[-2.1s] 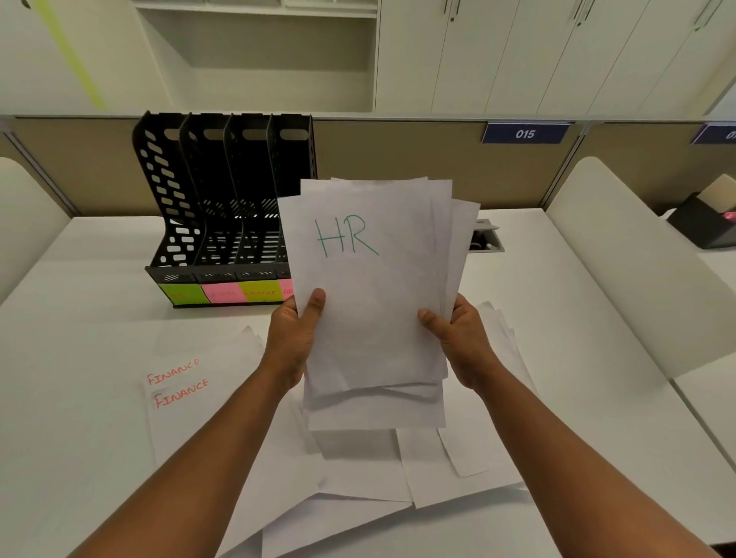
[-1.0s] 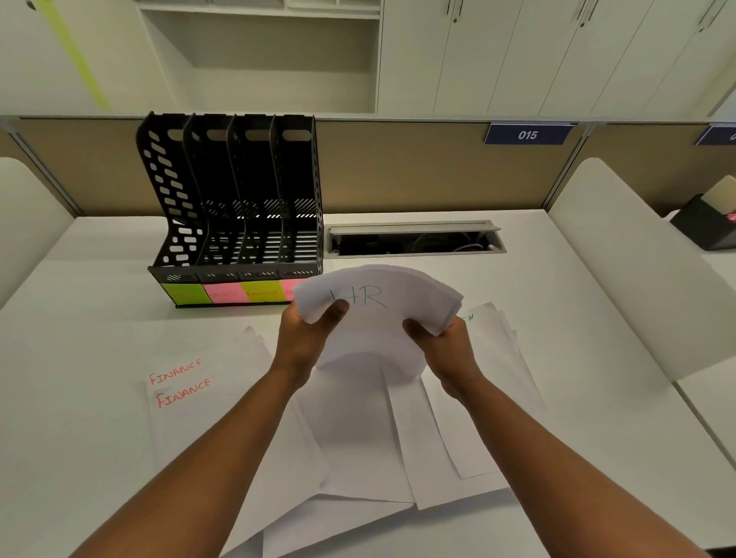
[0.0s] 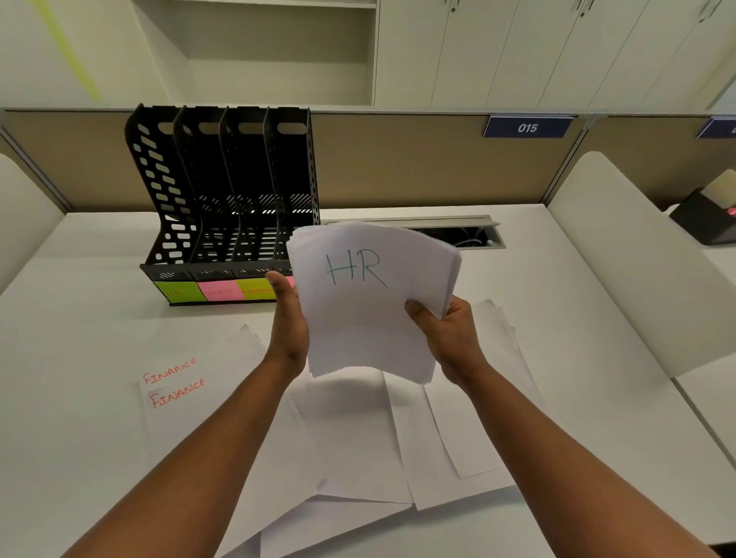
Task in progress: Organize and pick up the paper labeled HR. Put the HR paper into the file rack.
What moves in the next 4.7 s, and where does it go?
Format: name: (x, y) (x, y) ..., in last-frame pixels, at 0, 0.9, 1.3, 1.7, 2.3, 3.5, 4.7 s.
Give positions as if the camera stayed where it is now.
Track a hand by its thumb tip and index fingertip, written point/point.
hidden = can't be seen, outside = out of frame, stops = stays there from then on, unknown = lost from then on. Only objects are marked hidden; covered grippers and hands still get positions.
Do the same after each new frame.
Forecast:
stack of papers labeled HR: (371, 299) (363, 324) (365, 328) (366, 321) (367, 307) (109, 157) (176, 204)
left hand: (270, 279)/(322, 265) (302, 304)/(323, 311) (307, 313)/(332, 316) (308, 311)/(333, 310) (311, 282)/(323, 287) (65, 161)/(66, 164) (176, 242)/(148, 218)
right hand: (409, 298)/(408, 292) (401, 339)/(397, 324) (403, 345)/(400, 338) (399, 341)/(398, 329) (403, 320)/(396, 311) (306, 262)/(304, 271) (307, 263)/(305, 272)

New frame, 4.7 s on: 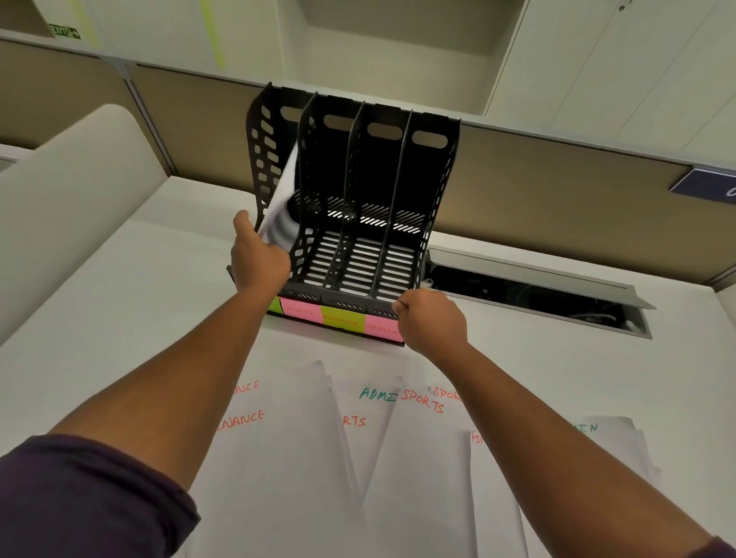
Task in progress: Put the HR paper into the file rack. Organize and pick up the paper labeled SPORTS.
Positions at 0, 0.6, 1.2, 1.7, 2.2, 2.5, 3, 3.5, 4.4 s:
stack of papers labeled HR: (279, 207) (277, 232) stops
papers labeled SPORTS: (420, 477) (420, 477) (420, 477) (424, 445) (420, 423) (408, 430) (474, 391) (441, 452) (381, 470)
left hand: (269, 250)/(247, 216) (340, 366)/(326, 313) (400, 487)/(382, 437) (393, 450)/(396, 450) (374, 434)/(380, 424) (357, 442)/(366, 435) (360, 508)/(352, 454) (349, 488)/(340, 451) (331, 487)/(320, 437)
right hand: (407, 310)/(403, 321) (425, 371)/(424, 347) (463, 520)/(498, 462) (457, 497)/(491, 451) (490, 444)/(518, 428) (476, 454)/(490, 438) (554, 455)/(545, 449) (518, 483)/(508, 489) (426, 508)/(422, 484)

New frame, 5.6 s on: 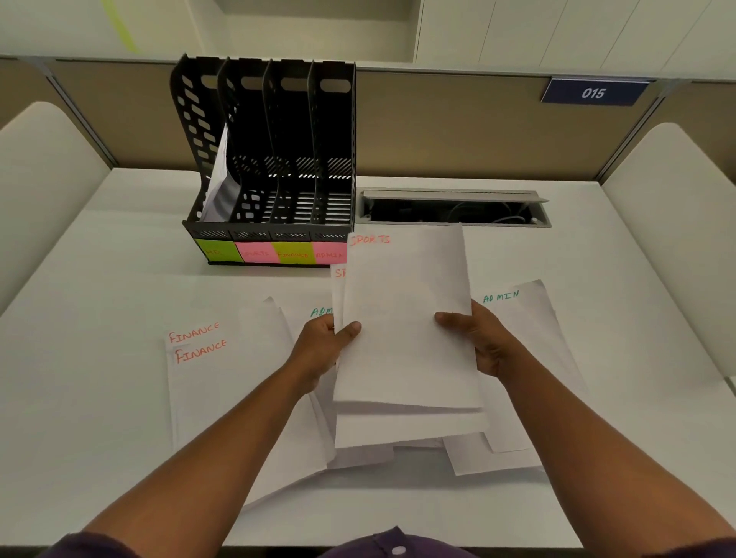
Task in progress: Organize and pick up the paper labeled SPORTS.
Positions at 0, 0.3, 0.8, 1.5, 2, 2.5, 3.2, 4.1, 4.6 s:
papers labeled SPORTS: (408, 322) (391, 337) (342, 351) (321, 375) (319, 370) (316, 366) (357, 359) (363, 356) (365, 353)
sheets labeled FINANCE: (441, 399) (441, 399) (441, 399) (441, 399) (441, 399) (441, 399) (441, 399) (441, 399) (479, 371)
left hand: (358, 320)/(356, 324) (351, 334)/(350, 319) (314, 330)/(310, 318) (279, 356)/(279, 342) (284, 351)/(284, 337) (282, 348)/(283, 336) (346, 319)/(346, 303) (326, 338)/(328, 315) (329, 333)/(331, 312)
right hand: (435, 317)/(431, 302) (422, 329)/(420, 311) (422, 342)/(421, 327) (387, 348)/(383, 315) (377, 331)/(389, 300) (384, 329)/(394, 291) (335, 309)/(353, 278) (430, 348)/(440, 322) (459, 337)/(456, 338)

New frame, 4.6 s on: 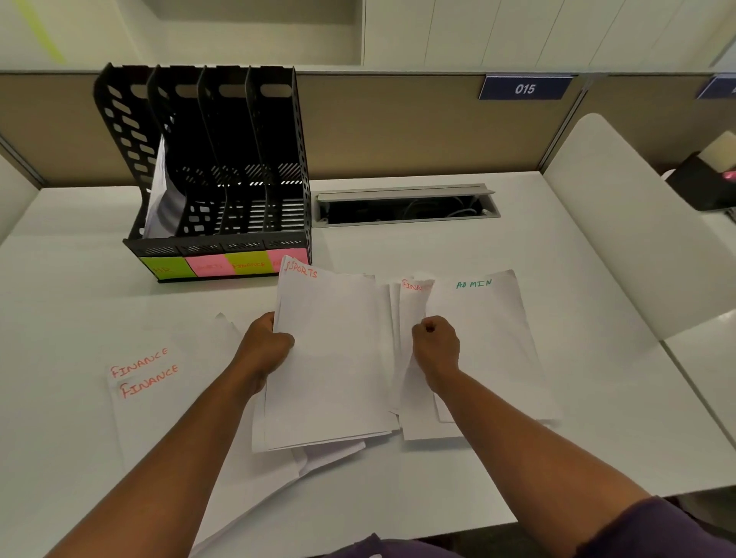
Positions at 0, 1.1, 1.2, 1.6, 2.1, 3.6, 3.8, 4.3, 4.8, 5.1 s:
papers labeled SPORTS: (329, 357) (329, 358) (330, 357) (330, 357) (326, 359) (329, 275) (344, 265) (334, 293) (340, 299) (360, 307)
sheets labeled FINANCE: (420, 362) (436, 360) (437, 359) (442, 361) (447, 363) (433, 353) stops
paper labeled ADMIN: (485, 347) (510, 356) (510, 356) (520, 363) stops
left hand: (290, 342)/(291, 320) (293, 343)/(292, 322) (292, 343)/(293, 323) (294, 342)/(292, 322) (289, 344)/(290, 323) (298, 264)/(304, 262) (299, 260)/(305, 249) (247, 275)/(280, 257) (271, 296)/(297, 308) (285, 352)/(250, 334)
right hand: (421, 331)/(418, 332) (417, 339)/(424, 334) (423, 340)/(430, 327) (435, 341)/(435, 323) (403, 347)/(419, 345) (375, 284)/(368, 287) (377, 281)/(378, 270) (384, 300)/(380, 313) (373, 304)/(371, 306) (394, 297)/(394, 295)

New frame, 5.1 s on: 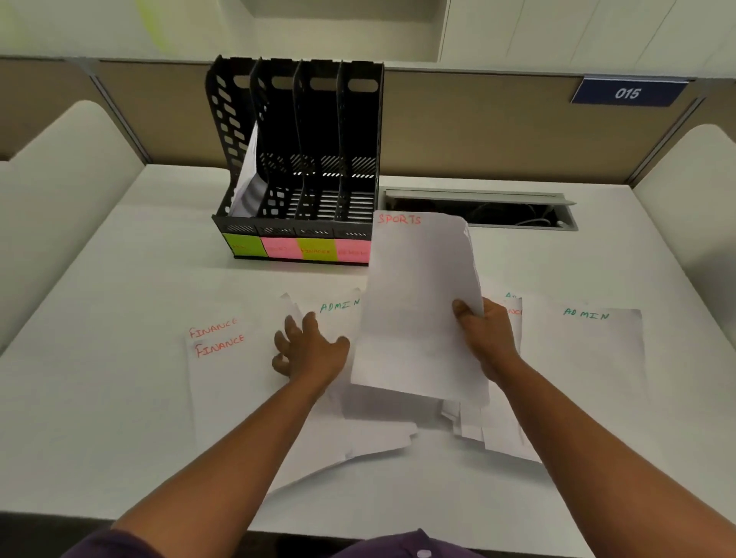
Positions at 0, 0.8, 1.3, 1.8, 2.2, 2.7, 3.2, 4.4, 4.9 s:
papers labeled SPORTS: (421, 305) (359, 366) (377, 366) (422, 351) (423, 351) (410, 348) (418, 341) (427, 354) (410, 357)
pile of papers labeled FINANCE: (265, 394) (254, 406) (271, 406) (317, 391) (321, 386) (321, 390) (346, 399) (320, 383) (314, 394)
left hand: (342, 339)/(312, 316) (303, 355)/(294, 359) (322, 343)/(306, 355) (345, 318)/(347, 338) (275, 353)/(235, 334) (257, 334)/(256, 336) (322, 357)/(285, 337) (309, 368)/(276, 352) (295, 372)/(266, 348)
right hand: (458, 299)/(456, 297) (395, 349)/(396, 346) (414, 352)/(414, 348) (458, 322)/(456, 329) (461, 316)/(463, 329) (455, 312)/(455, 325) (451, 316)/(449, 324) (457, 323)/(455, 328) (431, 336)/(431, 327)

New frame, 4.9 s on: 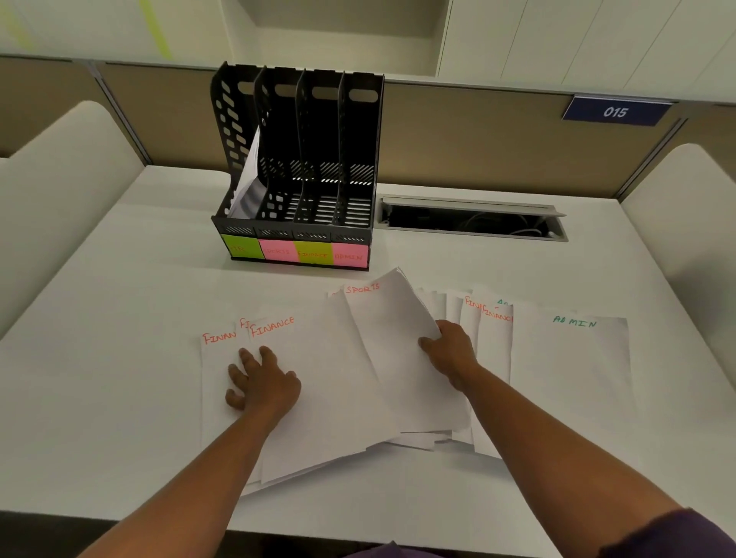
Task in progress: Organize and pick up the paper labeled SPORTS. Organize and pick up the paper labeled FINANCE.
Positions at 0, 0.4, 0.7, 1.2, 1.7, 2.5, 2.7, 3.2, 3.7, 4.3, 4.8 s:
papers labeled SPORTS: (405, 351) (415, 340) (417, 340) (390, 292) (390, 292) (390, 292) (390, 292) (390, 292) (390, 292) hidden hidden
pile of papers labeled FINANCE: (311, 389) (311, 374) stops
sheets labeled FINANCE: (491, 362) (491, 362) (491, 362) (496, 367) (498, 367) (470, 347) (460, 335) (431, 344) (446, 338) (394, 336) (340, 328)
paper labeled ADMIN: (572, 389) (572, 389) (572, 389) (572, 389) (572, 389) (572, 389) (572, 389) (572, 389) (520, 370) (499, 365) (499, 365)
left hand: (289, 373)/(261, 348) (288, 375)/(261, 349) (288, 376)/(260, 349) (289, 374)/(260, 348) (290, 374)/(260, 348) (410, 306)/(413, 312) (422, 329)/(408, 313) (370, 334)/(366, 339) (384, 327)/(383, 331) (366, 336)/(363, 317) (300, 340)/(289, 329)
right hand: (425, 340)/(424, 331) (448, 332)/(446, 325) (462, 330)/(459, 321) (453, 334)/(469, 322) (474, 339)/(480, 321) (420, 310)/(434, 284) (396, 310)/(414, 285) (457, 361)/(469, 334) (419, 325)/(433, 296) (403, 310)/(437, 290) (400, 322)/(395, 321)

